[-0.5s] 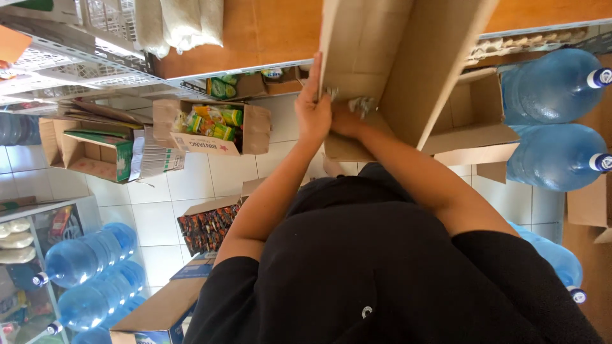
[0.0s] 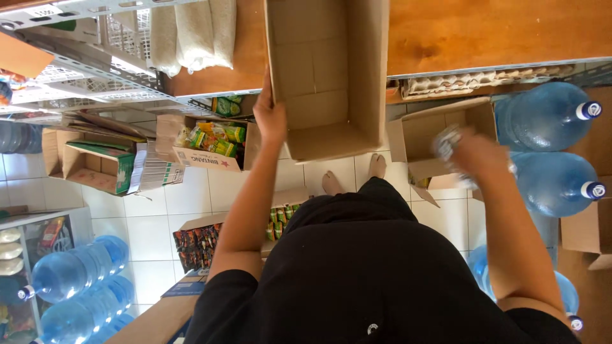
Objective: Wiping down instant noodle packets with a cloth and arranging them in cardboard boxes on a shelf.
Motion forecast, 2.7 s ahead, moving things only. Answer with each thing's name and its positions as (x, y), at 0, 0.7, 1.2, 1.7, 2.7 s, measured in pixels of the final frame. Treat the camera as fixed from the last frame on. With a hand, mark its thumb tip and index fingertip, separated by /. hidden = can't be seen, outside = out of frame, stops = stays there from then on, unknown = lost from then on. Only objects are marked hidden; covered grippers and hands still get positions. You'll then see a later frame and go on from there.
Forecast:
empty brown cardboard box: (327, 76) (382, 81) (393, 80) (391, 87) (385, 66)
checkered cloth: (449, 148) (396, 147) (395, 117) (337, 134) (407, 166)
left hand: (279, 105)/(268, 71) (317, 122)/(269, 92) (300, 109)/(300, 99) (301, 110)/(299, 100) (319, 90)/(275, 74)
right hand: (441, 151)/(443, 149) (409, 118)/(409, 113) (403, 123)/(407, 99) (321, 154)/(318, 133) (436, 133)/(433, 131)

